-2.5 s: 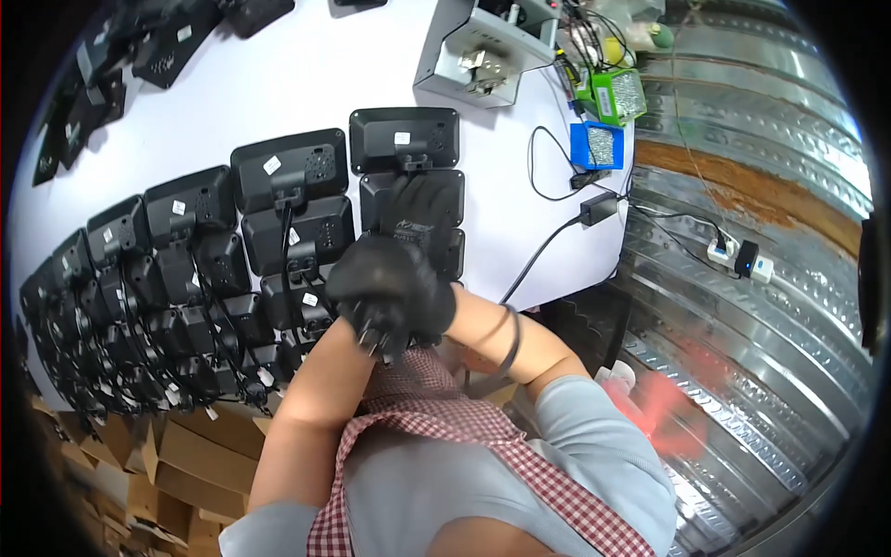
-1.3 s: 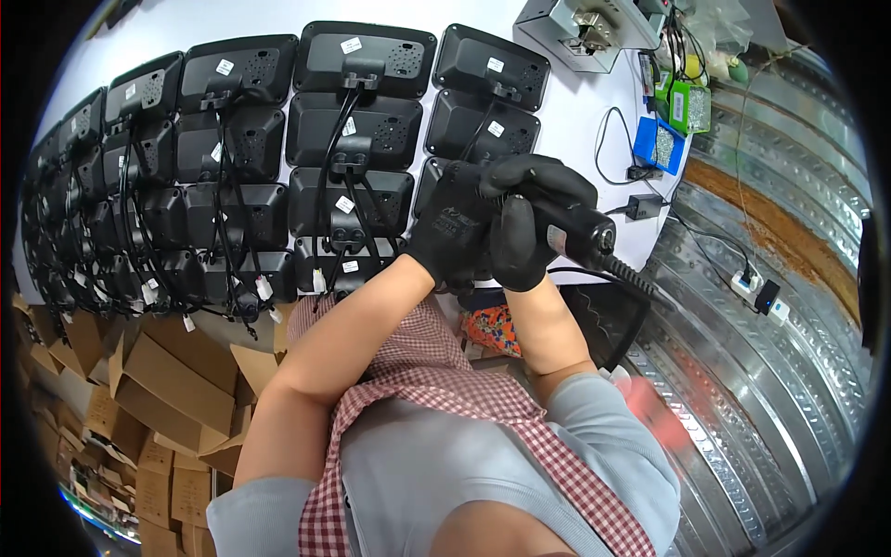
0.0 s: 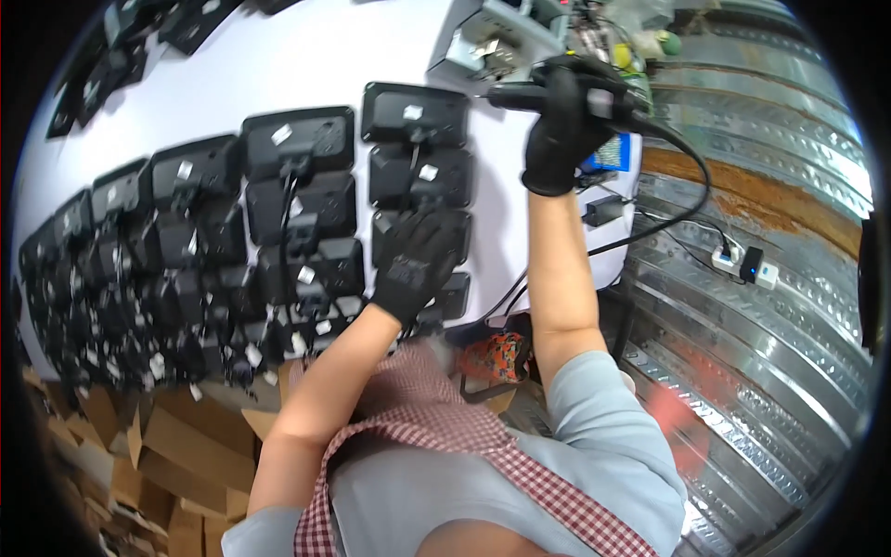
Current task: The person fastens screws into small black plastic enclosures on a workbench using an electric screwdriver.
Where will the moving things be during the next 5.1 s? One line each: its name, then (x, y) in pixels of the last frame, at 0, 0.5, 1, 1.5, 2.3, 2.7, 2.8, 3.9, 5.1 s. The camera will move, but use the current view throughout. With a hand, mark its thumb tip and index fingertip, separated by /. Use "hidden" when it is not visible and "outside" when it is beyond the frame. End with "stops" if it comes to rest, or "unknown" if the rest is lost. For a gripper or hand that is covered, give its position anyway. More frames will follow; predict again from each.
black corded electric screwdriver: (564, 100) (447, 316) (419, 345) (590, 141) (502, 310) (495, 336) (481, 331) (458, 296) (530, 331)
left hand: (450, 256)/(452, 233) (453, 277)/(456, 245) (447, 267)/(454, 244) (441, 268)/(447, 247) (417, 345)/(424, 317) (399, 313)/(393, 285) (395, 306)/(387, 280) (423, 318)/(433, 295) (458, 344)/(473, 319)
right hand: (559, 71)/(582, 59) (416, 323)/(433, 290) (383, 352)/(371, 327) (588, 119)/(611, 109) (506, 303)/(519, 265) (497, 330)/(515, 297) (469, 327)/(486, 295) (405, 296)/(407, 281) (534, 324)/(549, 297)

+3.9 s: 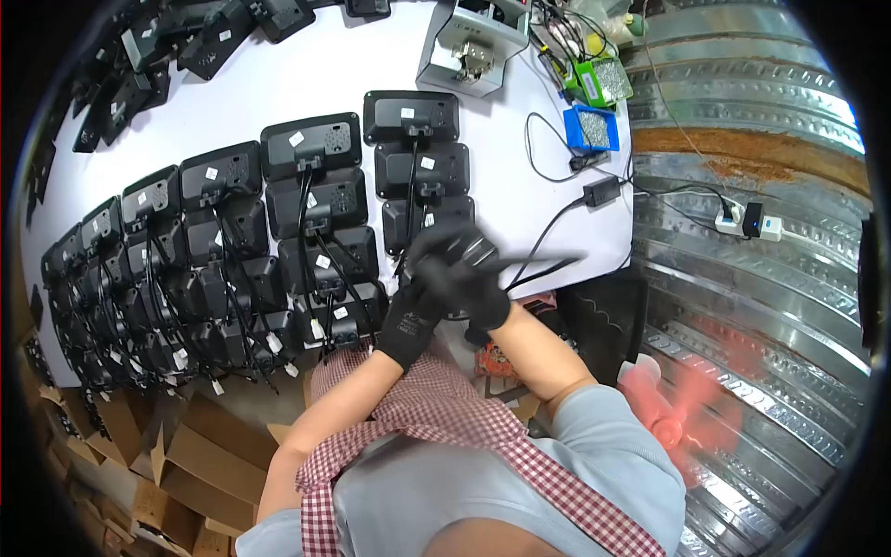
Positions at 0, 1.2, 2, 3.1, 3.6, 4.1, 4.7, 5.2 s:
black corded electric screwdriver: (459, 260) (530, 286) (471, 354) (578, 207) (585, 201) (554, 201) (448, 43) (352, 70)
silver automatic screw feeder box: (473, 45) (473, 45) (473, 45) (473, 45) (478, 36) (393, 29) (382, 36) (382, 36)
left hand: (437, 307)/(445, 284) (473, 329)/(485, 304) (480, 316)/(490, 286) (442, 159)/(421, 111) (471, 37)/(471, 14) (375, 35)/(373, 13) (336, 158)/(326, 120) (340, 157)/(332, 124)
right hand: (411, 264)/(411, 250) (532, 278)/(543, 251) (447, 337)/(448, 312) (590, 194)/(602, 178) (596, 189)/(610, 176) (557, 184)/(573, 169) (421, 23)/(447, 7) (327, 71)/(317, 56)

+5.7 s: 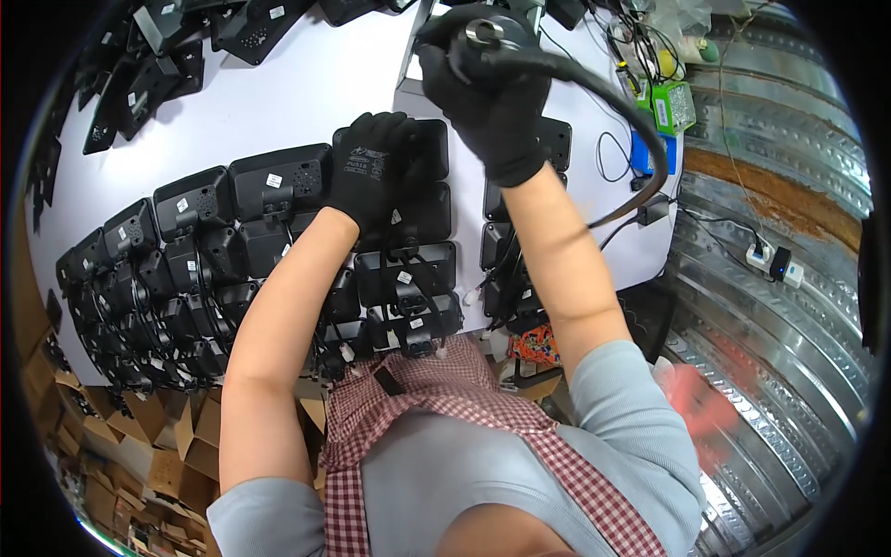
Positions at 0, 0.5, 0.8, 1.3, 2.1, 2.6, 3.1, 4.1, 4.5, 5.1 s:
black corded electric screwdriver: (480, 53) (523, 77) (474, 57) (437, 78) (550, 143) (524, 131) (515, 125) (563, 110) (545, 152) (510, 199)
left hand: (421, 165)/(414, 128) (418, 145)/(412, 129) (420, 141)/(414, 120) (417, 153)/(413, 130) (421, 163)/(413, 121) (427, 163)/(414, 124) (423, 180)/(417, 122) stops
right hand: (431, 55)/(444, 36) (475, 64)/(472, 34) (429, 66)/(434, 50) (424, 60)/(425, 58) (537, 114)/(560, 100) (487, 117)/(508, 96) (491, 111)/(502, 85) (548, 79)/(571, 55) (524, 128)/(520, 110) (478, 185)/(488, 168)

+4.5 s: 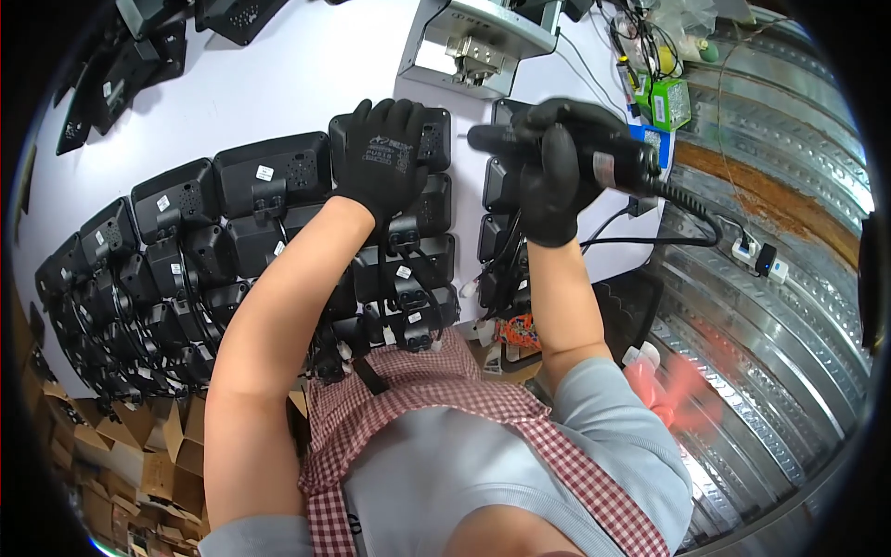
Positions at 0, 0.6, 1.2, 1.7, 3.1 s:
black corded electric screwdriver: (567, 155) (523, 198) (587, 132) (565, 201) (575, 125)
left hand: (422, 162)/(419, 111) (420, 164)/(420, 105) (424, 168)/(417, 108) (433, 168)/(432, 108) (419, 233)/(421, 190)
right hand: (548, 129)/(542, 109) (489, 181)/(503, 165) (569, 102)/(583, 84) (553, 177)/(562, 158) (516, 86)/(532, 73)

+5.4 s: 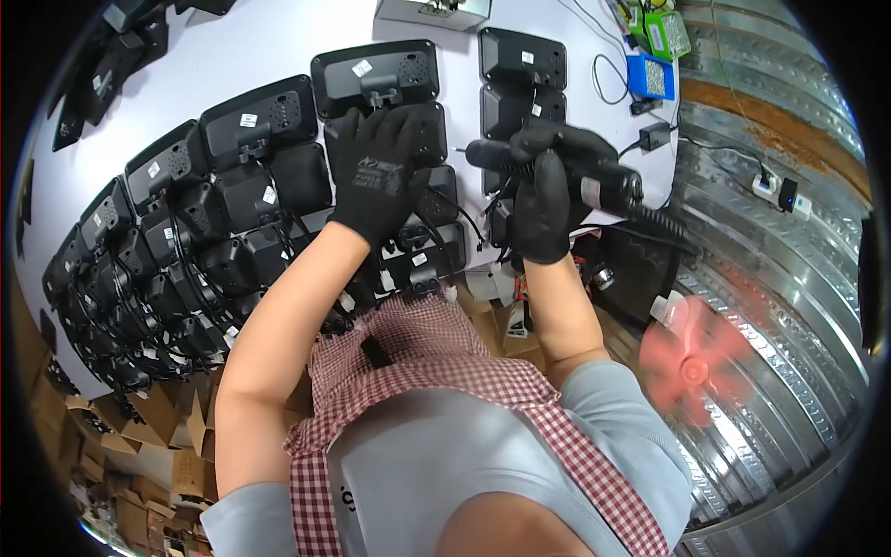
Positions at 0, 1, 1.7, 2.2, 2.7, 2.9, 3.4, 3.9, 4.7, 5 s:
black corded electric screwdriver: (557, 173) (556, 210) (540, 211) (482, 243) (514, 217) (534, 187) outside (601, 232) (523, 286) (506, 280)
left hand: (423, 167)/(420, 119) (414, 234)/(428, 200) (407, 236)/(426, 198) (416, 238)/(427, 200) (415, 238)/(431, 200) (417, 234)/(429, 199) (414, 234)/(425, 197) (418, 231)/(434, 178) (411, 225)/(432, 177) (410, 229)/(431, 177)
right hand: (536, 149)/(545, 135) (547, 195)/(567, 174) (519, 203)/(545, 177) (433, 230)/(449, 213) (474, 209)/(489, 185) (502, 182)/(511, 154) outside (601, 220)/(599, 189) (487, 271)/(511, 259) (463, 279)/(478, 265)

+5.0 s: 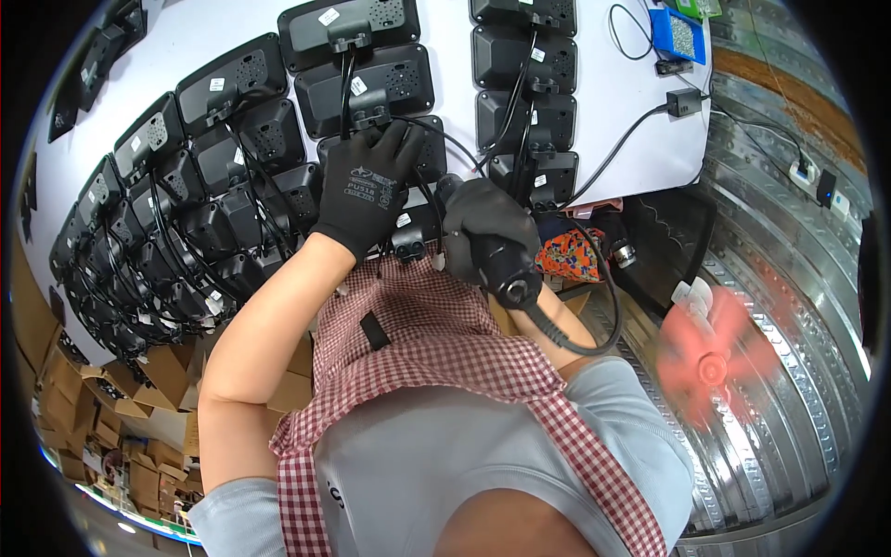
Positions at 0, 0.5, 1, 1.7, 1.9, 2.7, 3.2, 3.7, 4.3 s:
black corded electric screwdriver: (491, 246) (560, 32) outside (541, 228) (536, 228) (498, 252) outside (559, 61) (545, 287)
left hand: (396, 188)/(417, 130) (403, 190)/(420, 131) (403, 177)/(420, 129) (422, 252)/(425, 206) (415, 240)/(421, 194) (418, 236)/(424, 201) (419, 235)/(427, 202) (421, 233)/(425, 198) (414, 233)/(420, 189)
right hand: (442, 244)/(454, 226) (512, 10)/outside outside (516, 213)/(536, 191) (511, 215)/(531, 192) (449, 237)/(454, 227) outside (511, 42)/(519, 20) (516, 276)/(534, 261)

